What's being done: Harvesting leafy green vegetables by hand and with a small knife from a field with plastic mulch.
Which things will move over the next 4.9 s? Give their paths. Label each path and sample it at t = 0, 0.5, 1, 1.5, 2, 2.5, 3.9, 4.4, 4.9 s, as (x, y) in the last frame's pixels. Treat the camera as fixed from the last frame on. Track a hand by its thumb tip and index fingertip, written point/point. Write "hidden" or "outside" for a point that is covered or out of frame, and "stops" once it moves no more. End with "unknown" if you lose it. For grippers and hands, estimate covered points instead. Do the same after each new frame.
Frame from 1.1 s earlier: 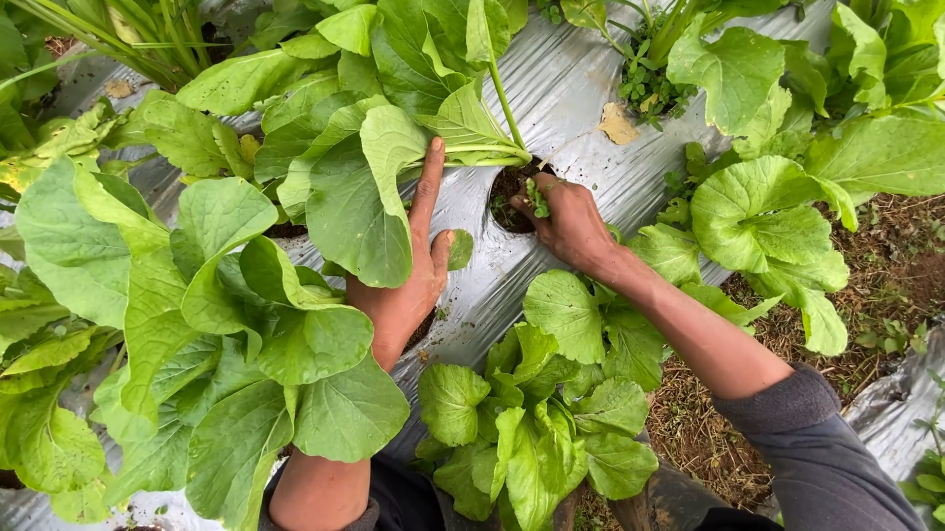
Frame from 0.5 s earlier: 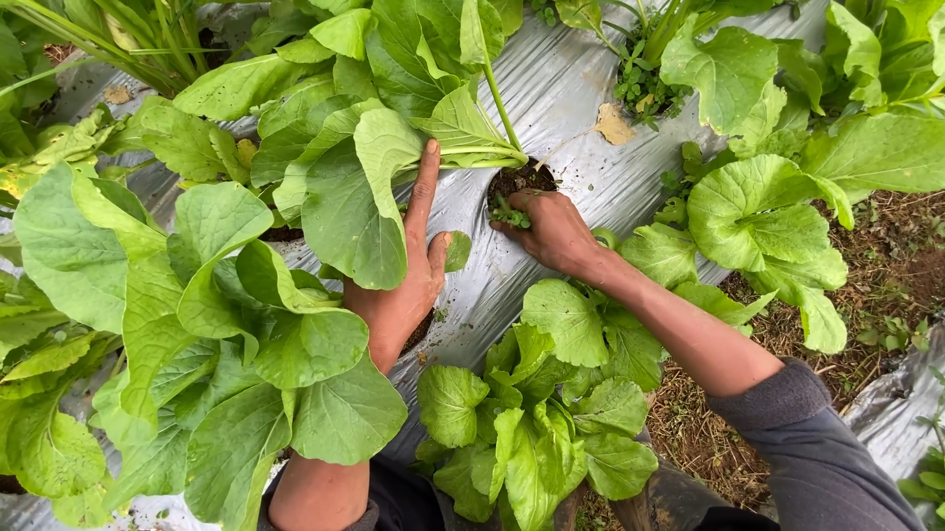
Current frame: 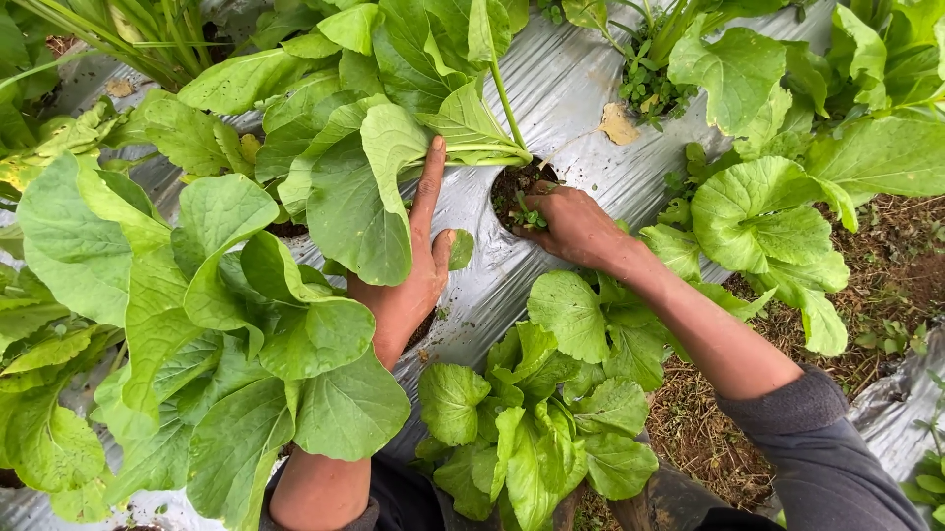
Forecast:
small bunch of green weeds: (529, 217) (526, 203) (548, 178) (521, 184) (508, 205) (514, 199) (558, 183) (534, 206) (612, 137)
right hand: (521, 228)/(523, 218) (507, 216)/(508, 203) (525, 183)/(531, 178) (502, 194)/(507, 190) (503, 217)/(502, 202) (501, 198)/(501, 187) (548, 187)/(537, 172) (541, 216)/(530, 200) (592, 126)/(595, 109)

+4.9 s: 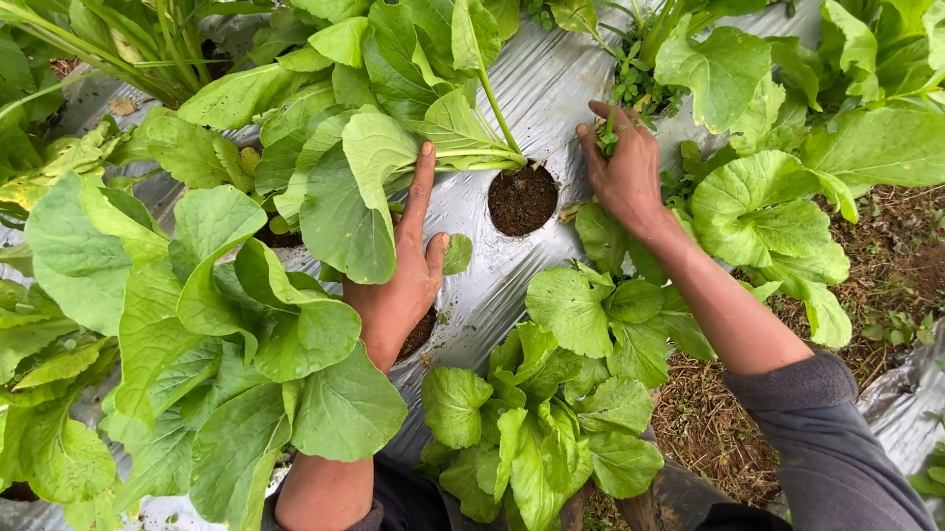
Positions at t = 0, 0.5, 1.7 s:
large leafy green plant: (394, 142) (395, 140) (540, 134)
small bunch of green weeds: (605, 137) (635, 122) hidden
left hand: (455, 231)/(447, 130) (453, 233)/(443, 135) (535, 271)/(523, 220)
right hand: (584, 127)/(587, 110) (618, 109)/(613, 110) (637, 155)/(614, 177)

